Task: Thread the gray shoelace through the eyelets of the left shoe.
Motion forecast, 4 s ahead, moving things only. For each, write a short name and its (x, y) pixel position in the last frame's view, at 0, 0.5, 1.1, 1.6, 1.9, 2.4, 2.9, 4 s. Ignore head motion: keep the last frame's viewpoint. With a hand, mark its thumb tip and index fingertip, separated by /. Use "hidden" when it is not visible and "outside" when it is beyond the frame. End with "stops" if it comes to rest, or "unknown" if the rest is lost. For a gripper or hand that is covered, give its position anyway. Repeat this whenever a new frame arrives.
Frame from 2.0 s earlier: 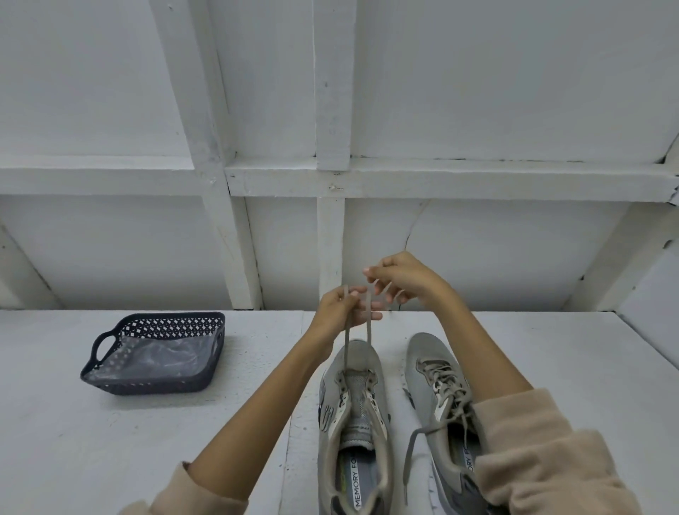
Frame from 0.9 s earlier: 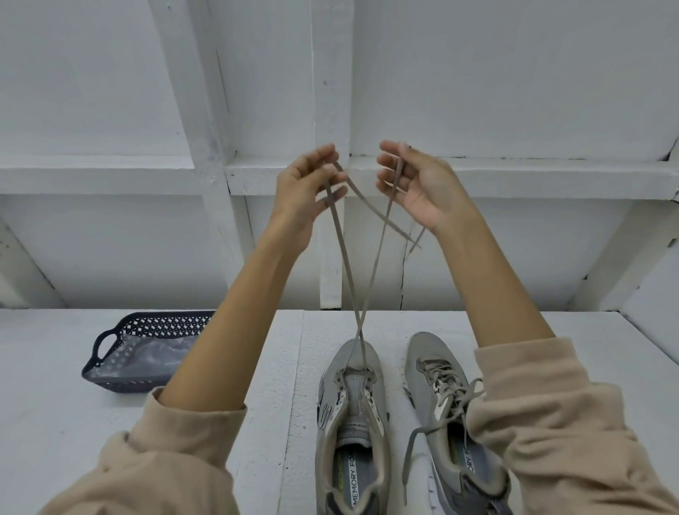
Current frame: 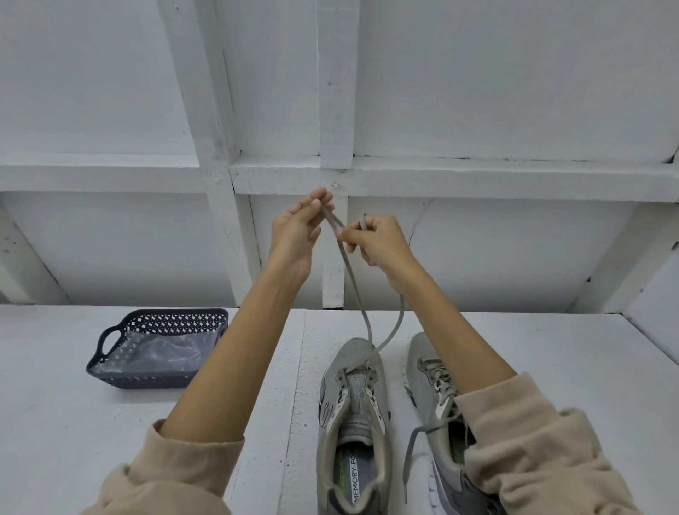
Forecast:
gray shoelace: (356, 287) (342, 300) (361, 316) (358, 320) (359, 318) (355, 321) (347, 321) (368, 340)
left hand: (319, 204)/(326, 190) (272, 225)/(278, 207) (365, 250)/(367, 258) (340, 282)/(342, 286) (344, 280)/(344, 287) (342, 295)/(338, 300) (328, 328)/(326, 335) (335, 375)/(337, 374)
right hand: (338, 232)/(343, 243) (345, 308)/(351, 316) (365, 226)/(346, 229) (398, 228)/(389, 234) (351, 271)/(345, 296) (353, 267)/(343, 275) (413, 236)/(405, 232) (381, 376)/(378, 375)

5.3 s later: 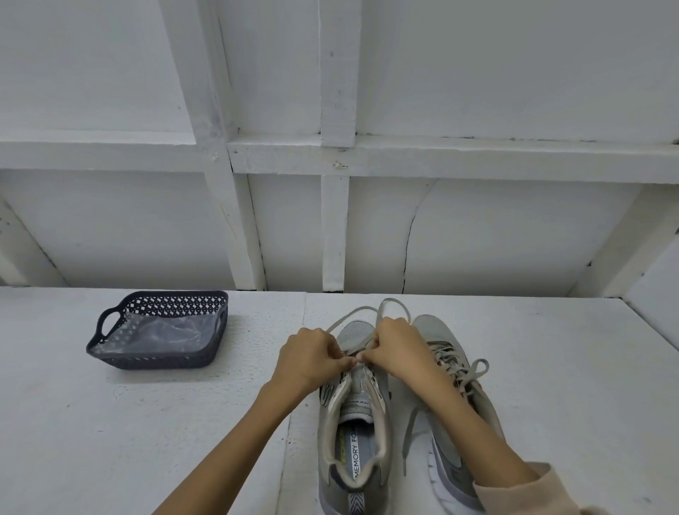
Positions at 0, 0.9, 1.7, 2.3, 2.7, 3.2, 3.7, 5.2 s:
gray shoelace: (371, 316) (375, 313) (372, 313) (351, 306) (354, 281) (367, 336) (360, 340) (352, 335)
left hand: (357, 355)/(340, 361) (347, 342)/(351, 344) (351, 355)/(347, 335) (374, 360)/(368, 351) (351, 348)/(358, 325) (322, 340)/(326, 332) (348, 314)/(335, 300) (357, 293)/(373, 305)
right hand: (353, 356)/(372, 356) (370, 346)/(361, 344) (352, 350)/(348, 344) (351, 251)/(348, 247) (349, 203)/(350, 196) (375, 295)/(376, 291) (363, 314)/(362, 310) (365, 285)/(379, 307)

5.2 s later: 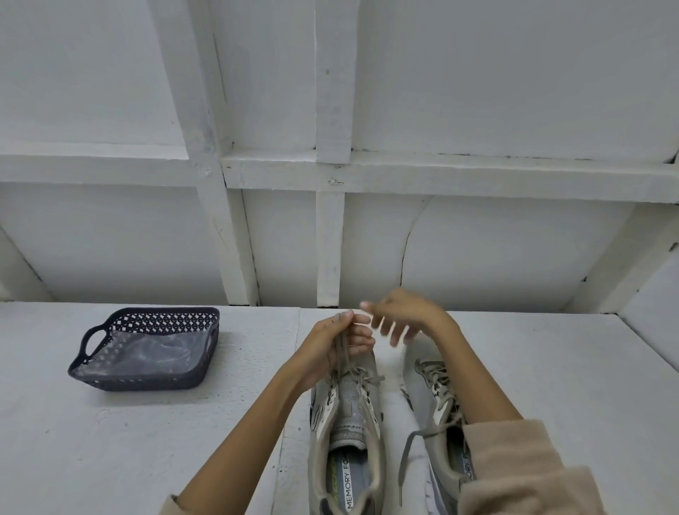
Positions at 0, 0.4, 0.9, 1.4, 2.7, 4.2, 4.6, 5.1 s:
gray shoelace: (347, 356) (348, 346) (349, 357) (353, 342) (354, 343) (341, 305) (348, 312) (338, 312)
left hand: (353, 312)/(368, 325) (362, 303)/(377, 302) (350, 306)/(370, 309) (375, 380)/(370, 354) (352, 306)/(364, 314) (372, 383)/(359, 358) (353, 292)/(365, 294) (333, 290)/(337, 287)
right hand: (360, 304)/(374, 326) (343, 337)/(345, 342) (339, 340)/(340, 342) (345, 320)/(347, 322) (365, 315)/(367, 336) (337, 246)/(335, 250) (336, 261)/(350, 259) (373, 298)/(378, 288)

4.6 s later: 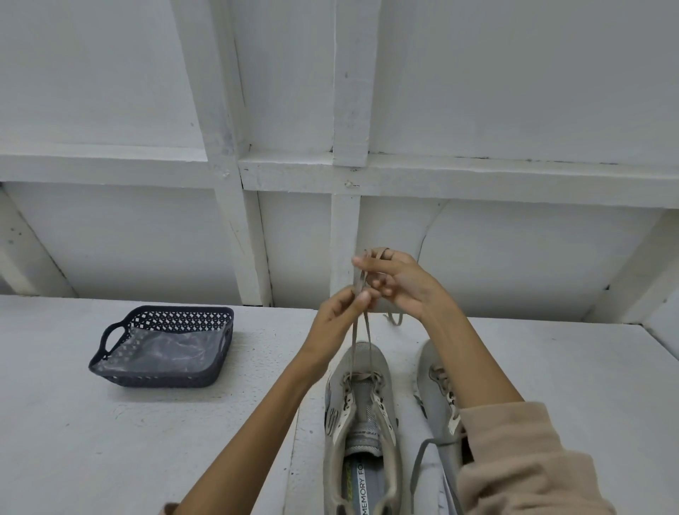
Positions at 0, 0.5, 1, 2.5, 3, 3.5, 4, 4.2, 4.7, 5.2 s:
gray shoelace: (363, 316) (352, 316) (355, 313) (358, 333) (359, 359) (360, 365) stops
left hand: (368, 296)/(380, 298) (347, 294)/(351, 290) (319, 307)/(322, 302) (244, 291)/(227, 278) (308, 358)/(318, 336) (325, 382)/(336, 374) (332, 390)/(337, 392) (335, 387)/(339, 390) (338, 379)/(340, 381) (354, 380)/(350, 386)
right hand: (351, 264)/(366, 263) (388, 303)/(393, 292) (474, 289)/(472, 283) (382, 346)/(395, 356) (393, 358)/(386, 363) (388, 392)/(389, 391) (386, 389)/(380, 393) (383, 389)/(376, 390) (384, 394)/(377, 396) (375, 390)/(374, 393)

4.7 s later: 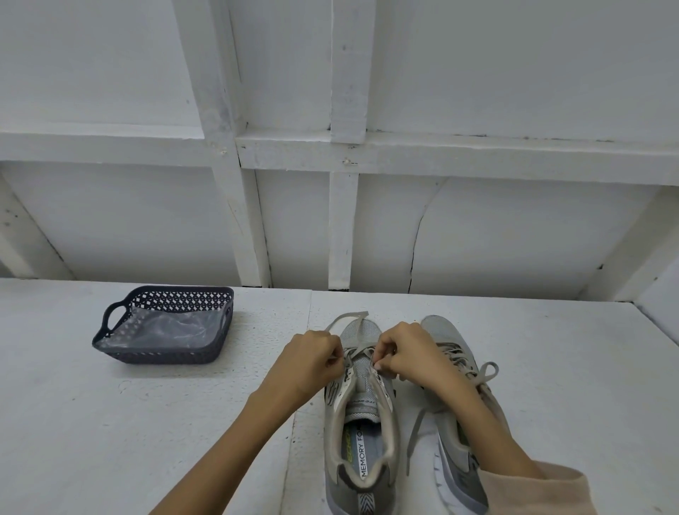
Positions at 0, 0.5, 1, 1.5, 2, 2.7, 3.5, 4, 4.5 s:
gray shoelace: (359, 340) (359, 340) (359, 331) (361, 325) (357, 322) (358, 322) (359, 337) (362, 274) (372, 336)
left hand: (338, 353)/(339, 355) (353, 353)/(349, 360) (356, 364)/(341, 365) (340, 362)/(341, 362) (354, 351)/(361, 351) (358, 353)/(350, 333) (389, 363)/(384, 348) (385, 360)/(381, 354) (376, 322)/(381, 325)
right hand: (382, 366)/(376, 367) (373, 363)/(373, 365) (365, 359)/(371, 350) (371, 358)/(363, 353) (378, 352)/(369, 350) (356, 349)/(352, 346) (361, 319)/(356, 317) (366, 176)/(365, 169) (366, 311)/(387, 336)

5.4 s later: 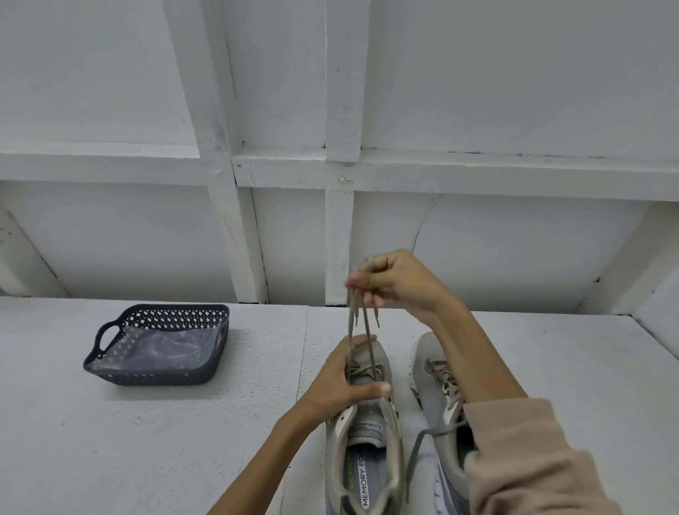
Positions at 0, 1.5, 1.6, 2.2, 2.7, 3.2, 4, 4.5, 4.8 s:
gray shoelace: (360, 324) (366, 329) (366, 346) (370, 323) (370, 348) (364, 375) stops
left hand: (392, 389)/(377, 337) (314, 286)/(321, 276) (294, 283)/(297, 270) (258, 228)/(250, 206) (317, 308)/(319, 286) (329, 373)/(337, 359) (338, 382)/(343, 382) (341, 384)/(347, 386) (346, 382)/(354, 382)
right hand: (349, 279)/(348, 285) (405, 277)/(413, 268) (425, 276)/(433, 269) (426, 192)/(426, 190) (386, 302)/(383, 307) (381, 377)/(384, 382) (376, 379)/(371, 363) (389, 368)/(382, 361) (384, 375)/(377, 370)

